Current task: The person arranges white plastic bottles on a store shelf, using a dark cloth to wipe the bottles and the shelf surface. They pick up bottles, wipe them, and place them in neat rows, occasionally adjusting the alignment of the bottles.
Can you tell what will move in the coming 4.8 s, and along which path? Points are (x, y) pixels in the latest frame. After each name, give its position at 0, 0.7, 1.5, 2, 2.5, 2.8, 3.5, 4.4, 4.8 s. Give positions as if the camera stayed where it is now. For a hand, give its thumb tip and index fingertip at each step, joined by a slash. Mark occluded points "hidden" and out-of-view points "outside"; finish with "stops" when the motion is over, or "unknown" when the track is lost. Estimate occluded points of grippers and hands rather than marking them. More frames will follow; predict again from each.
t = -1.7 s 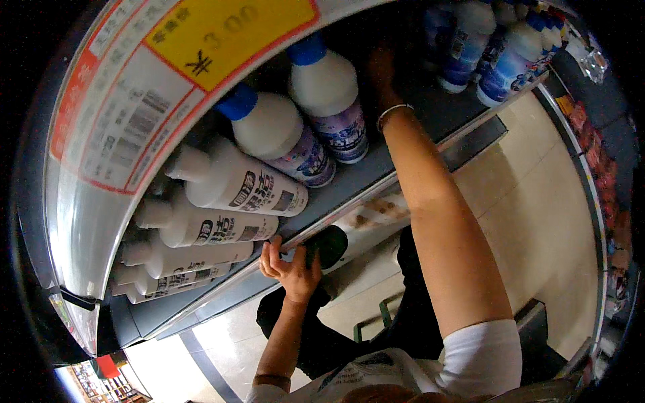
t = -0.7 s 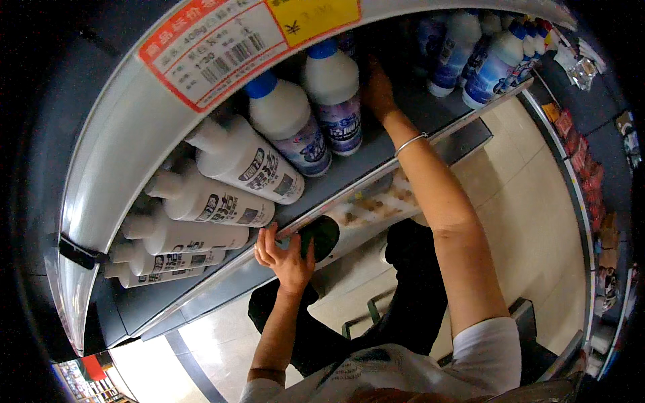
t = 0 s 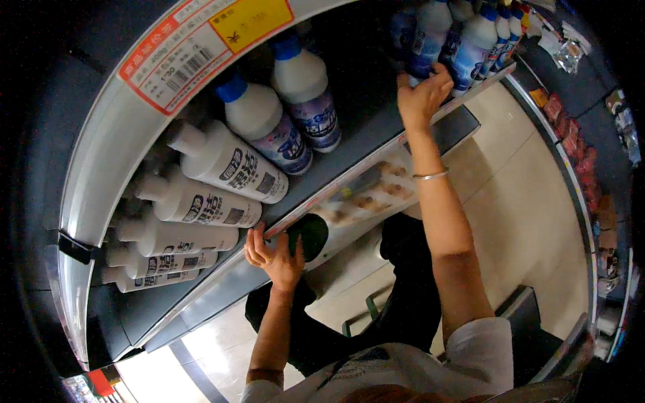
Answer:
dark green cloth: (306, 236) (305, 237) (305, 237) (306, 236) (305, 237) (305, 238) (301, 232) (319, 236) (317, 235)
white bottle with blue cap and purple label: (429, 40) (339, 58) (319, 55) (323, 58) (323, 58) hidden hidden hidden hidden
white bottle with blue cap and purple label: (472, 50) (472, 50) (472, 50) (470, 52) (417, 56) (347, 72) (343, 74) (376, 78) (366, 82)
left hand: (296, 238)/(285, 235) (296, 238)/(283, 234) (296, 236)/(285, 233) (297, 237)/(286, 234) (297, 235)/(285, 231) (295, 237)/(283, 233) (296, 238)/(284, 229) (314, 238)/(304, 232) (311, 236)/(298, 231)
right hand: (405, 72)/(435, 64) (350, 111)/(364, 73) (344, 100)/(354, 78) (448, 82)/(474, 75) (394, 101)/(423, 88) (349, 129)/(373, 97) (344, 124)/(361, 101) (374, 125)/(390, 101) (368, 129)/(384, 104)

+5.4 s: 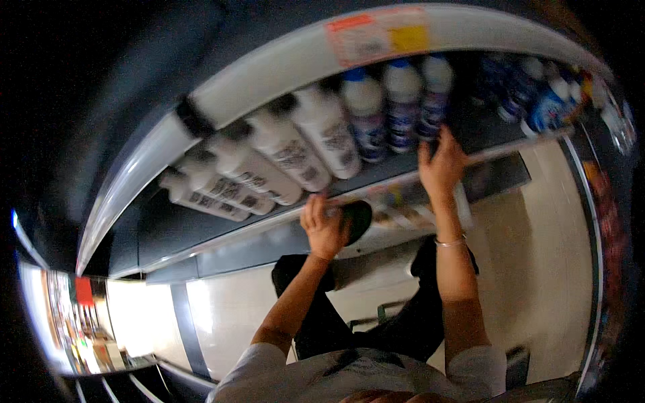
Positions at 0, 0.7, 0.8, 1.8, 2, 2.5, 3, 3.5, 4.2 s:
dark green cloth: (354, 221) (349, 223) (349, 224) (424, 248) (431, 255) (438, 224) (412, 233) (408, 250) (367, 231)
white bottle with blue cap and purple label: (434, 98) (416, 99) stops
left hand: (344, 221)/(337, 210) (339, 217)/(331, 207) (339, 217)/(330, 208) (412, 244)/(419, 233) (426, 260)/(433, 251) (433, 225)/(431, 220) (409, 234)/(405, 227) (406, 239)/(397, 235) (371, 217)/(360, 224)
right hand: (422, 144)/(441, 126) (426, 141)/(446, 125) (436, 145)/(454, 131) (418, 285)/(417, 286) (441, 235)/(440, 237) (434, 207)/(432, 210) (437, 281)/(436, 285) (486, 294)/(482, 293) (529, 230)/(520, 237)

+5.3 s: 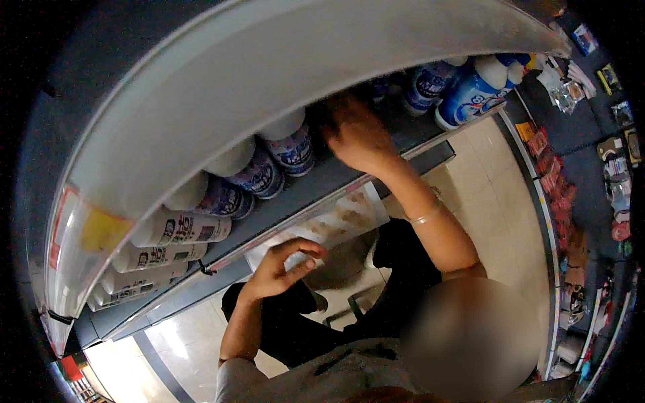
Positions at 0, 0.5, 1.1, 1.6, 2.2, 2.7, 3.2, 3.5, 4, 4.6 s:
dark green cloth: (328, 113) (326, 108) (384, 120) (310, 237) (318, 245) (327, 252) stops
left hand: (312, 265)/(317, 251) (315, 251)/(318, 241) (305, 251)/(304, 245) (297, 229)/(309, 223) (320, 244)/(310, 244) (328, 254)/(321, 245) (323, 254)/(313, 247) stops
right hand: (331, 119)/(331, 93) (312, 100)/(313, 89) (392, 135)/(390, 114) (334, 210)/(331, 179) (355, 96)/(386, 80) (297, 92)/(303, 68) (308, 76)/(323, 58) (335, 74)/(366, 69) (341, 66)/(374, 60) (307, 102)/(323, 75)

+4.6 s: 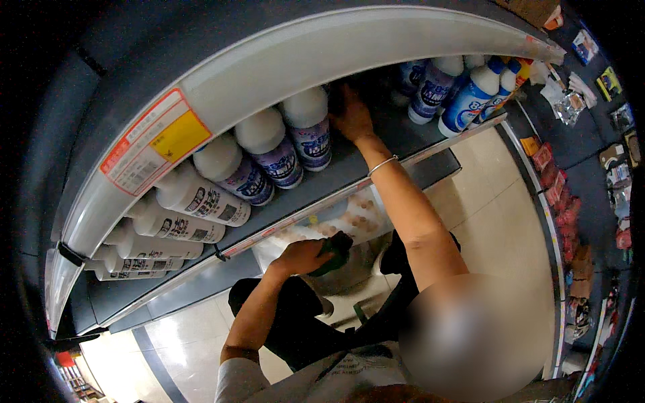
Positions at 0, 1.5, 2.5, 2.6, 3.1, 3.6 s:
white bottle with blue cap and purple label: hidden (346, 90) (348, 90) (342, 94) (318, 94) (325, 102)
right hand: (323, 111)/(338, 87) (334, 98)/(355, 80) (337, 117)/(353, 92) (334, 122)/(347, 96) (319, 132)/(331, 100) (398, 117)/(424, 104)

